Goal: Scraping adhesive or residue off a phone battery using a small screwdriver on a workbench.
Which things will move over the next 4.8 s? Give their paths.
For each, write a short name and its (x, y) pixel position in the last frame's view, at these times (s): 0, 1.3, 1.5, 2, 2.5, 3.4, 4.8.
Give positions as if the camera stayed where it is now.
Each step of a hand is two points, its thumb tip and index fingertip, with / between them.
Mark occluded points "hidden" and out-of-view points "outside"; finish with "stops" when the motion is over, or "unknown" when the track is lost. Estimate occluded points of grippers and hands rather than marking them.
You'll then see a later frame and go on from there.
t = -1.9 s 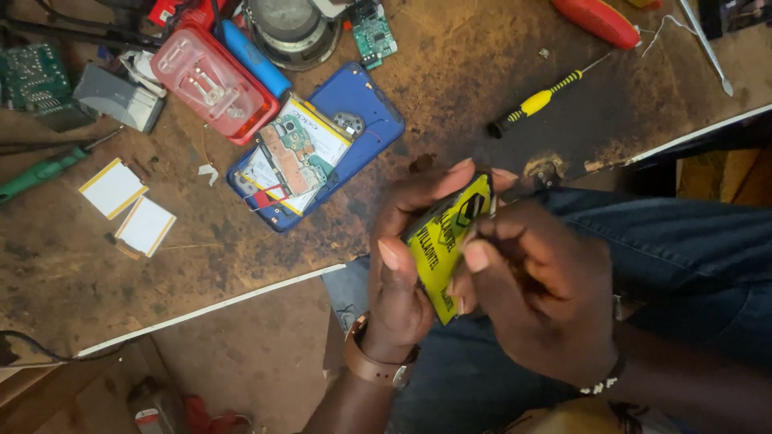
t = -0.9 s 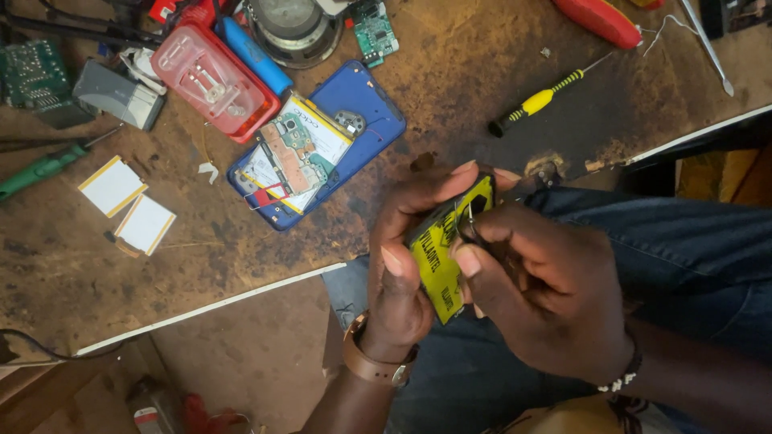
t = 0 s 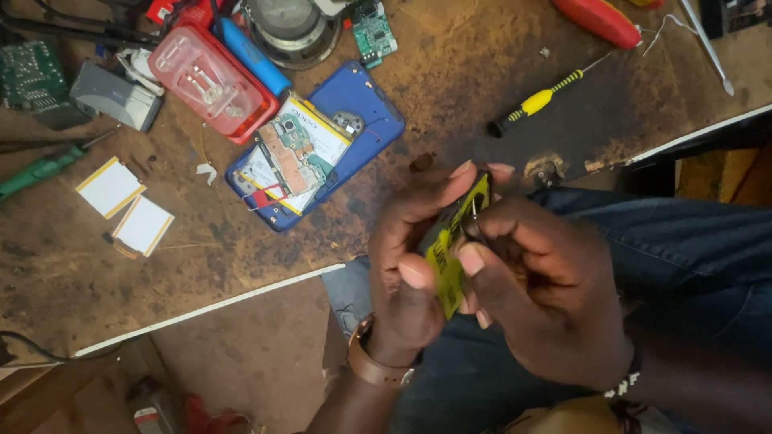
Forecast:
phone frame with yellow VILLAONTEL sticker: (449, 244) (453, 242) (454, 245) (447, 251) (446, 254) (449, 250) (489, 253)
black tweezers: (495, 247) hidden hidden hidden hidden hidden (588, 228)
left hand: (409, 266)/(465, 179) (406, 247)/(471, 185) (403, 244)/(476, 185) (381, 221)/(475, 180) (381, 226)/(478, 183) (375, 225)/(463, 180) (479, 308)/(501, 204)
right hand: (466, 249)/(469, 283) (487, 248)/(461, 256) (487, 246)/(464, 256) (478, 259)/(458, 262) (470, 261)/(447, 268) (490, 232)/(476, 251) (496, 233)/(512, 246)

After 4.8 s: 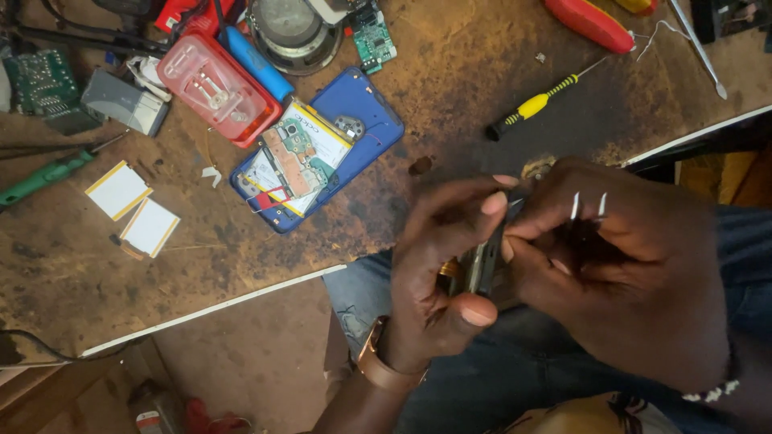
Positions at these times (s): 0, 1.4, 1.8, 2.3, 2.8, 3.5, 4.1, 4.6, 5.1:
phone frame with yellow VILLAONTEL sticker: (487, 253) (474, 265) (473, 269) (464, 272) (461, 271) (462, 274) (457, 272) (450, 279) (448, 278)
black tweezers: (584, 229) (597, 211) (613, 199) (618, 177) (556, 206) (526, 253) hidden hidden hidden
left hand: (478, 306)/(499, 206) (415, 245)/(493, 198) (410, 229)/(488, 196) (387, 213)/(477, 192) (385, 219)/(466, 195) (396, 200)/(487, 188) (393, 197)/(481, 184) (379, 217)/(490, 185) (384, 218)/(486, 183)
right hand: (495, 234)/(510, 247) (502, 215)/(515, 211) (490, 236)/(511, 217) (509, 213)/(523, 207) (482, 235)/(496, 173) (491, 223)/(499, 198) (560, 182)/(573, 183) (605, 68)/outside (627, 53)/(618, 23)

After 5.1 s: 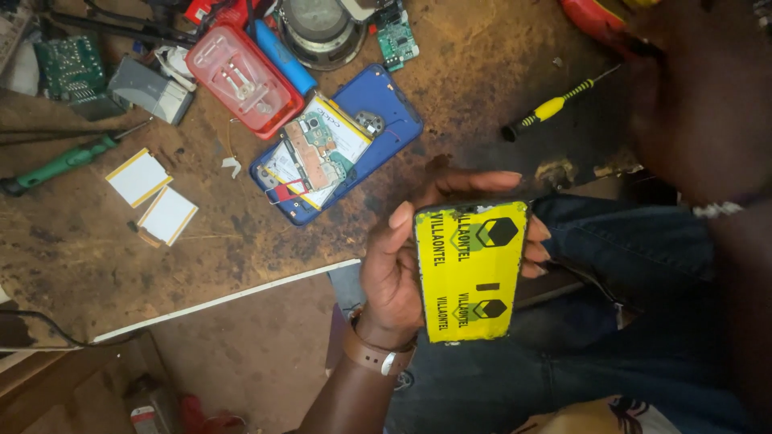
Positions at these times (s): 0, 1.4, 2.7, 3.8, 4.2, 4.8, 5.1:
phone frame with yellow VILLAONTEL sticker: (469, 271) (474, 277) (505, 280) (474, 270) (442, 262) (414, 176) (475, 118)
yellow and black screwdriver: (549, 108) (549, 108) (549, 108) (543, 152) (588, 80) (530, 231) (575, 201)
black tweezers: hidden (526, 219) (584, 167) (568, 92) stops
left hand: (409, 210)/(509, 180) (420, 212)/(490, 202) (477, 236)/(545, 218) (435, 190)/(508, 177) (374, 192)/(477, 160) (289, 196)/(329, 100) (363, 180)/(403, 118)
right hand: (646, 60)/(639, 31) (543, 248)/(546, 210) (596, 132)/(575, 129) (501, 181)/(496, 175) (560, 103)/(575, 49) (492, 266)/(472, 251) (522, 227)/(508, 213)

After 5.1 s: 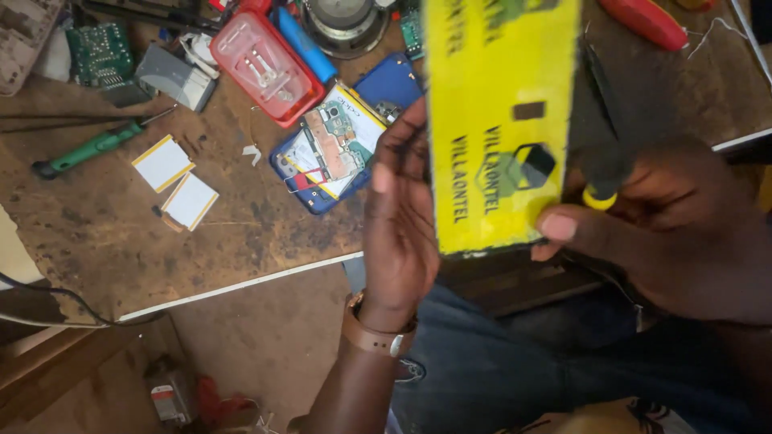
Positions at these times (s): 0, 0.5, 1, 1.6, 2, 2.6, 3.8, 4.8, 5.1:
phone frame with yellow VILLAONTEL sticker: (498, 108) (605, 56) (403, 152) (397, 146) (388, 145) (455, 161) (485, 168) (492, 161) (475, 157)
yellow and black screwdriver: (601, 195) (717, 112) (546, 226) (712, 193) (614, 270) (765, 163) (739, 173) (692, 137) (579, 145)
left hand: (383, 170)/(425, 108) (372, 172)/(427, 162) (344, 186)/(484, 160) (342, 192)/(424, 127) (340, 198)/(393, 121) (410, 206)/(493, 142) (440, 219)/(520, 201) (456, 222)/(519, 183) (441, 223)/(508, 179)
right hand: (544, 221)/(530, 207) (648, 138)/(637, 130) (504, 265)/(527, 252) (574, 234)/(576, 183) (509, 229)/(499, 200) (592, 197)/(596, 156) (588, 199)/(585, 150) (640, 136)/(600, 156) (520, 179)/(556, 167)

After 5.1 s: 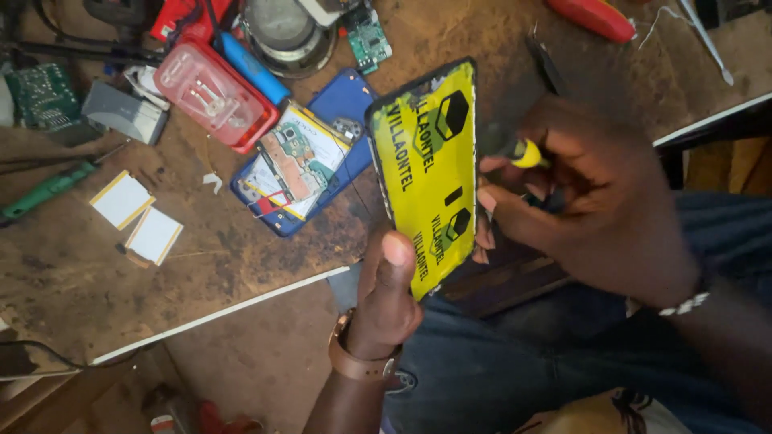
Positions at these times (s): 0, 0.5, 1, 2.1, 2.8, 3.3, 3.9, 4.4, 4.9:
phone frame with yellow VILLAONTEL sticker: (428, 172) (439, 179) (440, 181) (457, 186) (450, 181) (466, 168) (420, 177) (420, 183) (444, 186)
yellow and black screwdriver: (526, 153) (537, 172) (553, 153) (541, 184) (531, 173) (517, 202) (620, 124) (611, 133) (535, 141)
left hand: (394, 245)/(467, 188) (403, 241)/(473, 190) (405, 246)/(471, 192) (418, 249)/(499, 221) (432, 257)/(468, 192) (446, 268)/(494, 199) (372, 240)/(457, 167) (389, 250)/(423, 199) (407, 252)/(478, 196)
right hand: (477, 189)/(509, 175) (482, 173)/(502, 185) (506, 162)/(499, 174) (484, 187)/(513, 173) (484, 190)/(499, 168) (484, 189)/(491, 180) (546, 126)/(574, 119) (529, 152)/(531, 141) (492, 185)/(504, 174)

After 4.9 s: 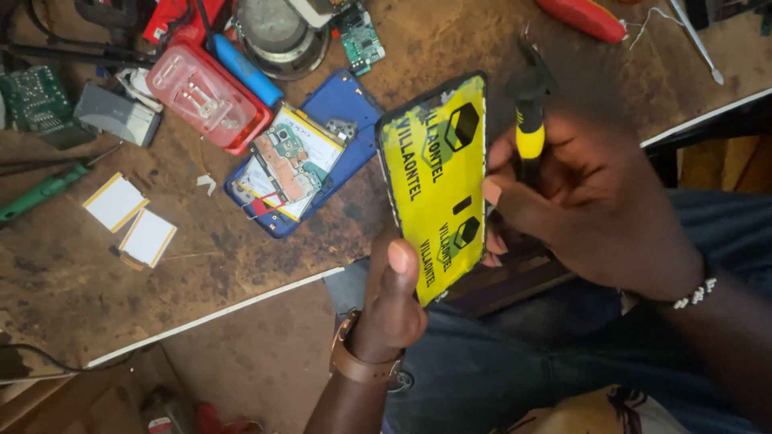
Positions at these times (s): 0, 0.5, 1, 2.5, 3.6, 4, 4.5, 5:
phone frame with yellow VILLAONTEL sticker: (438, 184) (409, 177) (425, 179) (412, 182) stops
yellow and black screwdriver: (530, 139) (596, 70) (578, 121) (584, 110) (575, 129) (578, 151) (573, 161) (578, 146)
left hand: (401, 251)/(473, 194) (383, 214)/(434, 154) (386, 191)/(451, 162) (364, 179)/(443, 158) (359, 180)/(439, 142) (359, 180)/(437, 146) (362, 182)/(441, 154) (355, 179)/(441, 139)
right hand: (487, 183)/(498, 172) (544, 96)/(495, 138) (483, 159)/(489, 133) (478, 140)/(493, 127) (477, 159)/(482, 145) (476, 162)/(486, 147) (472, 164)/(477, 157) (476, 167)/(484, 154)

